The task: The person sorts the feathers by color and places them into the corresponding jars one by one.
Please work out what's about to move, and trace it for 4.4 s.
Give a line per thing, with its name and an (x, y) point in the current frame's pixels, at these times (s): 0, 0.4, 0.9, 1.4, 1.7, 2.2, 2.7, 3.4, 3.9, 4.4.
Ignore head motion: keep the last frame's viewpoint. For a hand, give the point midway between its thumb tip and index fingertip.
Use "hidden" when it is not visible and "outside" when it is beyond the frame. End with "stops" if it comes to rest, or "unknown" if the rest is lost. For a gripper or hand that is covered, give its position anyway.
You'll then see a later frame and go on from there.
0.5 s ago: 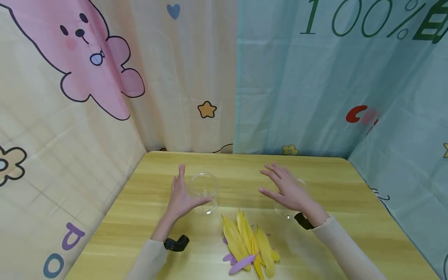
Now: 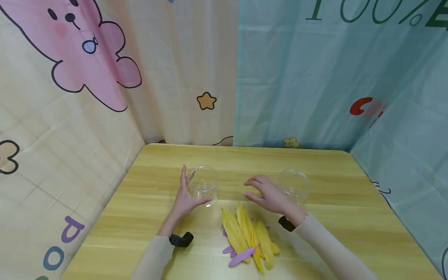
yellow feather: (244, 222) (244, 222) (246, 220) (247, 212) (247, 212) (253, 217) (250, 227) (244, 216) (228, 173) (203, 186)
right hand: (243, 192) (240, 202) (241, 202) (245, 195) (246, 196) (244, 200) (242, 209) (246, 201) (238, 161) (215, 162)

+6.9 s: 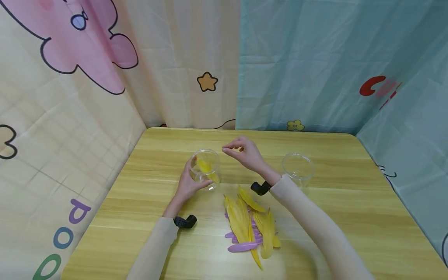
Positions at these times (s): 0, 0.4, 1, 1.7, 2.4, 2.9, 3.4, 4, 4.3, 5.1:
yellow feather: (252, 201) (252, 201) (249, 203) (248, 203) (219, 159) (208, 166) hidden hidden hidden hidden
yellow feather: hidden hidden hidden hidden (240, 214) (240, 214) (240, 214) (241, 213) (245, 206) (214, 152)
right hand: (221, 152) (239, 189) (239, 192) (240, 193) (227, 145) (214, 154) (236, 197) (236, 198) (236, 187) (214, 130)

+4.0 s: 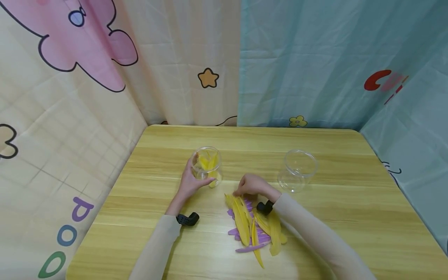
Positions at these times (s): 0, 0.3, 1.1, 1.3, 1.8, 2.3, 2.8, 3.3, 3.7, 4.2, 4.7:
yellow feather: (243, 212) (247, 205) (215, 150) (212, 155) (210, 163) hidden hidden hidden hidden hidden hidden
yellow feather: (239, 221) (239, 221) (239, 221) (239, 221) (239, 221) (239, 219) (237, 220) (238, 214) (231, 212) (231, 210) (224, 181)
right hand: (238, 196) (237, 185) (215, 128) (208, 135) (221, 156) (229, 198) (227, 203) (233, 196) (237, 193) (235, 188) (236, 160)

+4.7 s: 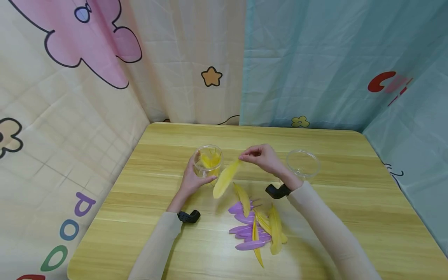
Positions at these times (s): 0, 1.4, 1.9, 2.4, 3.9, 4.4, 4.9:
yellow feather: (226, 179) (211, 164) hidden hidden hidden hidden hidden
yellow feather: (243, 200) (244, 200) (248, 196) (247, 186) (210, 161) hidden hidden
right hand: (238, 158) (234, 186) (237, 188) (234, 175) (217, 152) (261, 194) (255, 215)

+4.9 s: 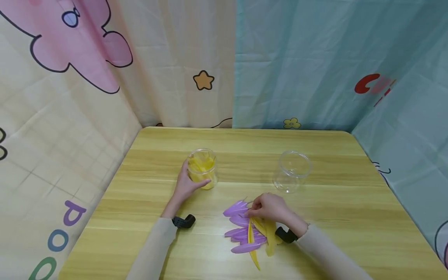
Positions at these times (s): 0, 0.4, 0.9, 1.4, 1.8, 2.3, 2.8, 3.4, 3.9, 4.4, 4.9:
yellow feather: (259, 225) (257, 219) (257, 209) (255, 207) (258, 199) (248, 197) (237, 175) (208, 156) (204, 164) hidden hidden
right hand: (250, 217) (248, 207) (250, 194) (250, 190) (251, 186) (252, 179) (244, 159) (212, 141) (238, 171) (249, 181) (248, 182)

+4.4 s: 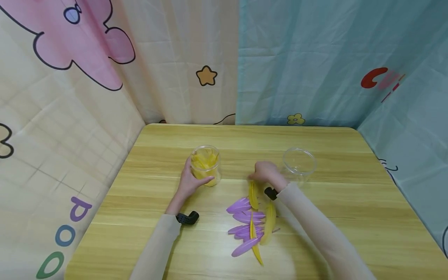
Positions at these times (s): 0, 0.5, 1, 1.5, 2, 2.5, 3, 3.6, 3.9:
yellow feather: (253, 195) (254, 195) (245, 177) (218, 147) (208, 157) (206, 161) hidden hidden hidden
yellow feather: (270, 222) (270, 222) (270, 222) (270, 222) (270, 222) (270, 222) (269, 220) (279, 224) (271, 210)
right hand: (252, 178) (251, 180) (241, 158) (223, 134) (207, 144) (238, 163) (269, 199) (272, 204) (264, 189)

